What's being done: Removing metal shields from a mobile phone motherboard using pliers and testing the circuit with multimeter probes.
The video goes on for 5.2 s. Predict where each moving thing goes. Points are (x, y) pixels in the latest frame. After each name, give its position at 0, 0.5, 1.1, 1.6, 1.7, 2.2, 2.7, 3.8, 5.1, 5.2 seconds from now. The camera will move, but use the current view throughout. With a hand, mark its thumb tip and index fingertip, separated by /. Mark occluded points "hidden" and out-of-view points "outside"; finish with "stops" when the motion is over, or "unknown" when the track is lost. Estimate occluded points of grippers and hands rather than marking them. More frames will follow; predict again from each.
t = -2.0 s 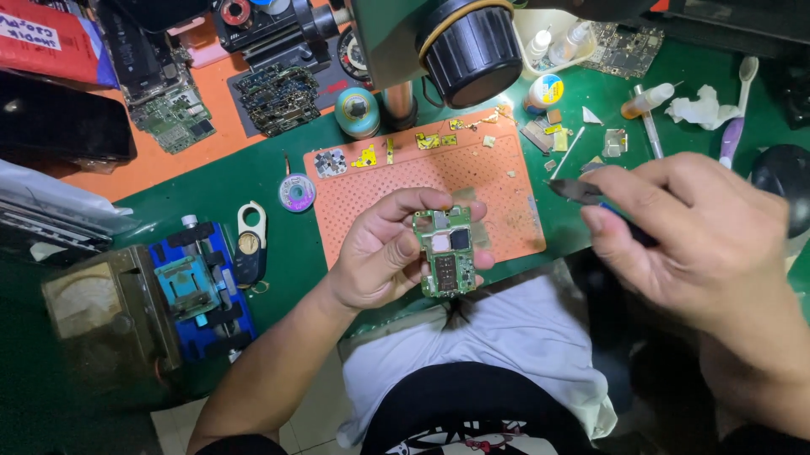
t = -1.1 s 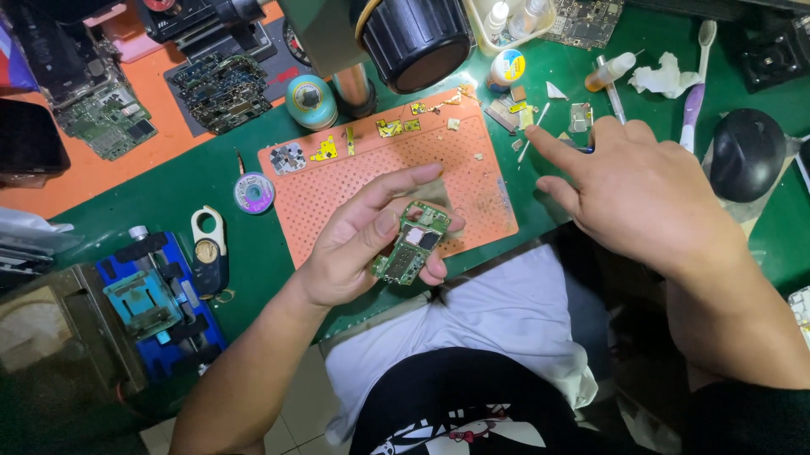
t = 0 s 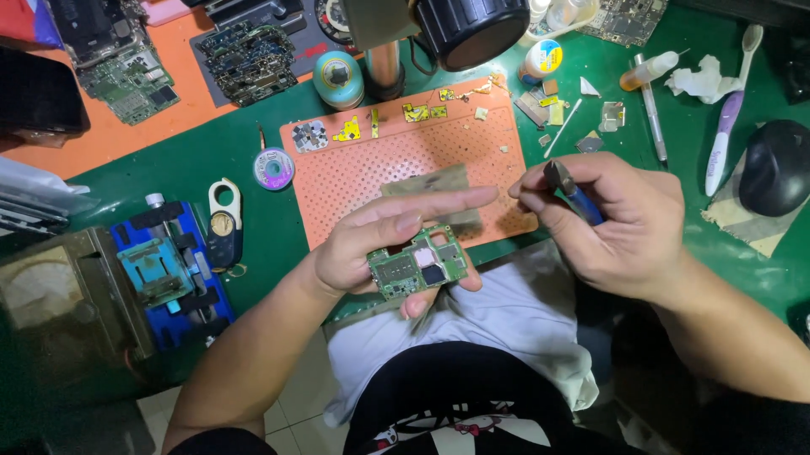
small green phone motherboard: (418, 263) (433, 247) (433, 253) (433, 257) (433, 254) (444, 202) (450, 208) (457, 217) stops
blue-handled cutting pliers: (576, 196) (531, 253) (532, 262) (529, 264) (530, 259) (532, 175) (522, 175) (523, 182) stops
left hand: (419, 221)/(489, 195) (430, 200)/(477, 158) (434, 205)/(475, 165) (429, 205)/(478, 163) (428, 207)/(478, 158) (445, 201)/(443, 165) (455, 205)/(450, 163) (461, 214)/(457, 171) (462, 216)/(456, 176) (461, 217)/(456, 180)
right hand: (531, 195)/(540, 181) (476, 272)/(489, 231) (471, 274)/(491, 241) (470, 279)/(489, 243) (473, 272)/(488, 236) (488, 206)/(501, 183) (483, 203)/(493, 182) (486, 215)/(494, 191) stops

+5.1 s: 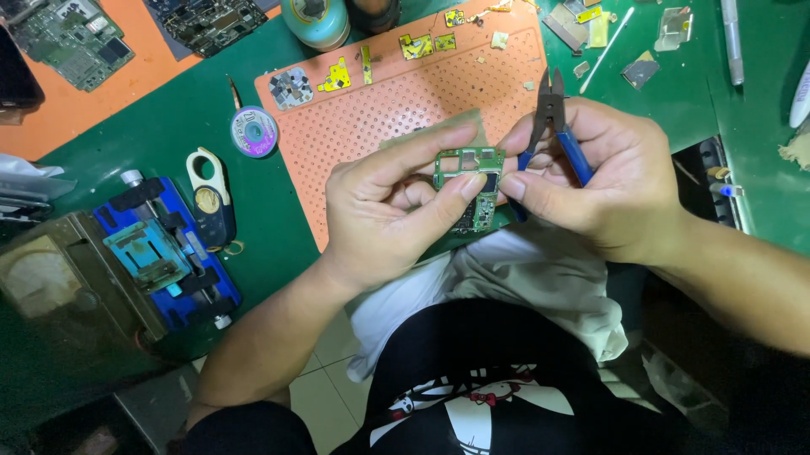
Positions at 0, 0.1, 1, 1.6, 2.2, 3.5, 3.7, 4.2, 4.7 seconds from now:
left hand: (475, 183)/(466, 133) (474, 184)/(466, 139) (472, 188)/(467, 146) (474, 190)/(468, 141) (472, 188)/(463, 147) (471, 186)/(460, 145) (473, 188)/(462, 147) (477, 191)/(465, 150) (472, 189)/(466, 143)

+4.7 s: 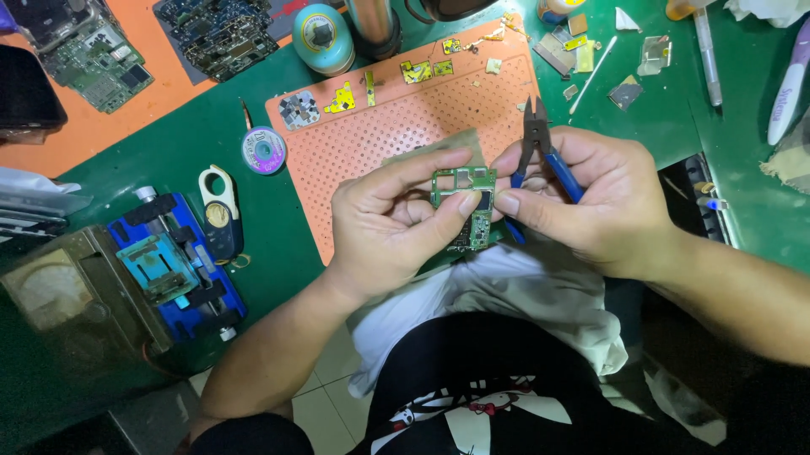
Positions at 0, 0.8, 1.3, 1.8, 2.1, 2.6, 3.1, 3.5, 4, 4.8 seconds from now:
small green phone motherboard: (463, 206) (429, 148) (396, 143) (438, 165) (434, 156) (456, 163) (454, 169) (455, 172) (457, 151) (437, 106)
blue-handled cutting pliers: (538, 158) outside hidden hidden hidden hidden hidden hidden hidden hidden
cream and black folding magnifier: (219, 215) (219, 215) (219, 215) (219, 215) (219, 215) (219, 215) (219, 215) (219, 215) (219, 215) (189, 198)
left hand: (471, 202)/(465, 160) (443, 158)/(417, 79) (426, 162)/(402, 97) (455, 184)/(358, 78) (453, 179)/(349, 63) (473, 184)/(393, 81) (474, 198)/(393, 89) (469, 196)/(393, 84) (461, 194)/(434, 124) (433, 144)/(404, 81)

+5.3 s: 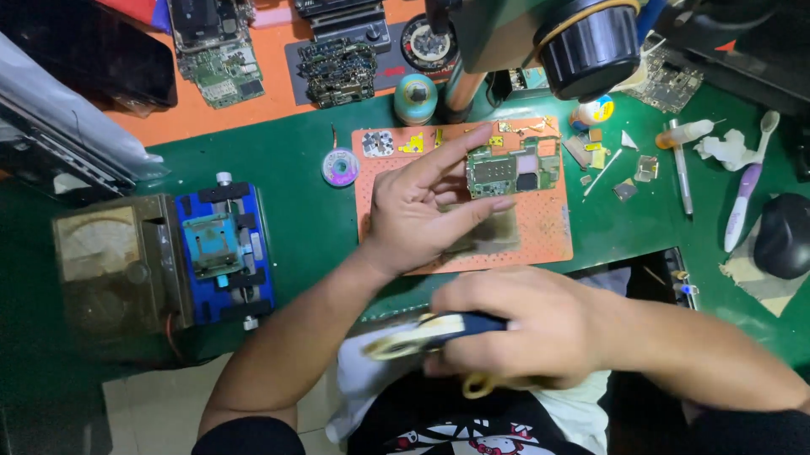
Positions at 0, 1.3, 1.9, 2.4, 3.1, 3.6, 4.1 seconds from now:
small green phone motherboard: (513, 169) (527, 183) stops
cream and black folding magnifier: (437, 335) (569, 254) (571, 251) (572, 251) (566, 256) (567, 264) (566, 265)
left hand: (502, 207)/(483, 133) (514, 220)/(502, 148) (517, 222)/(503, 149) (519, 227)/(502, 148) (484, 209)/(497, 150) (509, 219)/(498, 156) (515, 222)/(497, 155)
right hand: (449, 373)/(443, 348) (558, 282)/(561, 223) (551, 266)/(568, 220) (554, 266)/(574, 220) (549, 281)/(567, 221) (544, 291)/(570, 231) (552, 298)/(566, 228)

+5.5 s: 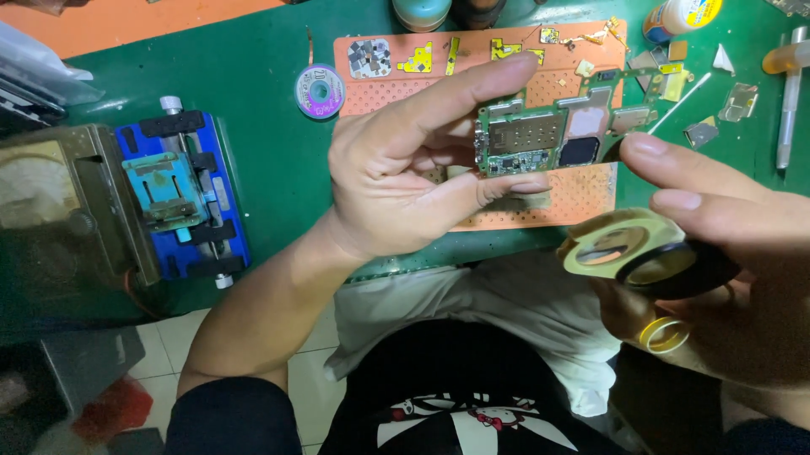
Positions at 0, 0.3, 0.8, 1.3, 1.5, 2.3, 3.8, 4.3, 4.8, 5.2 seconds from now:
small green phone motherboard: (559, 130) (563, 134) (565, 136) (567, 138) (567, 139) (556, 143) (479, 169) (484, 176) (496, 176) (501, 171)
cream and black folding magnifier: (645, 255) (642, 255) (629, 257) (621, 254) (621, 254) (631, 261) hidden outside stops
left hand: (527, 171)/(510, 71) (534, 179)/(516, 82) (523, 174)/(519, 86) (536, 177)/(519, 84) (535, 180)/(521, 88) (539, 187)/(519, 88) (453, 194)/(508, 124) (431, 178)/(519, 117) (462, 138)/(469, 133) (478, 152)/(489, 133)
right hand: (607, 292)/(676, 203) (607, 285)/(674, 201) (599, 284)/(657, 194) (591, 267)/(651, 185) (595, 271)/(649, 186) (596, 281)/(645, 202) unknown

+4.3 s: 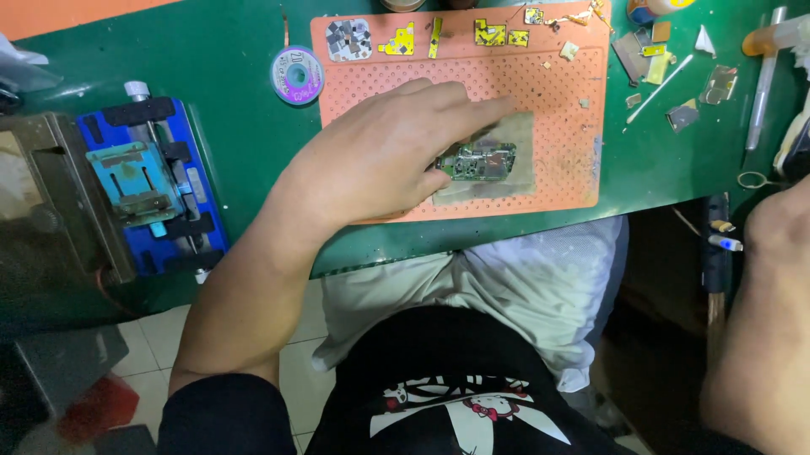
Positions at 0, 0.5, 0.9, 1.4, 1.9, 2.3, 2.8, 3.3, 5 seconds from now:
small green phone motherboard: (475, 162) (487, 162) (492, 156) (501, 159) (505, 158) (503, 158) (504, 158) (502, 158) (466, 163)
red and black multimeter probe leads: (108, 293) hidden hidden hidden hidden hidden hidden hidden outside
left hand: (421, 165)/(509, 101) (452, 124)/(459, 118) (469, 137)/(480, 117) (482, 186)/(513, 129) (489, 184)/(516, 124) (487, 184)/(514, 124) (487, 185)/(513, 129) (485, 186)/(517, 127) (32, 359)/outside

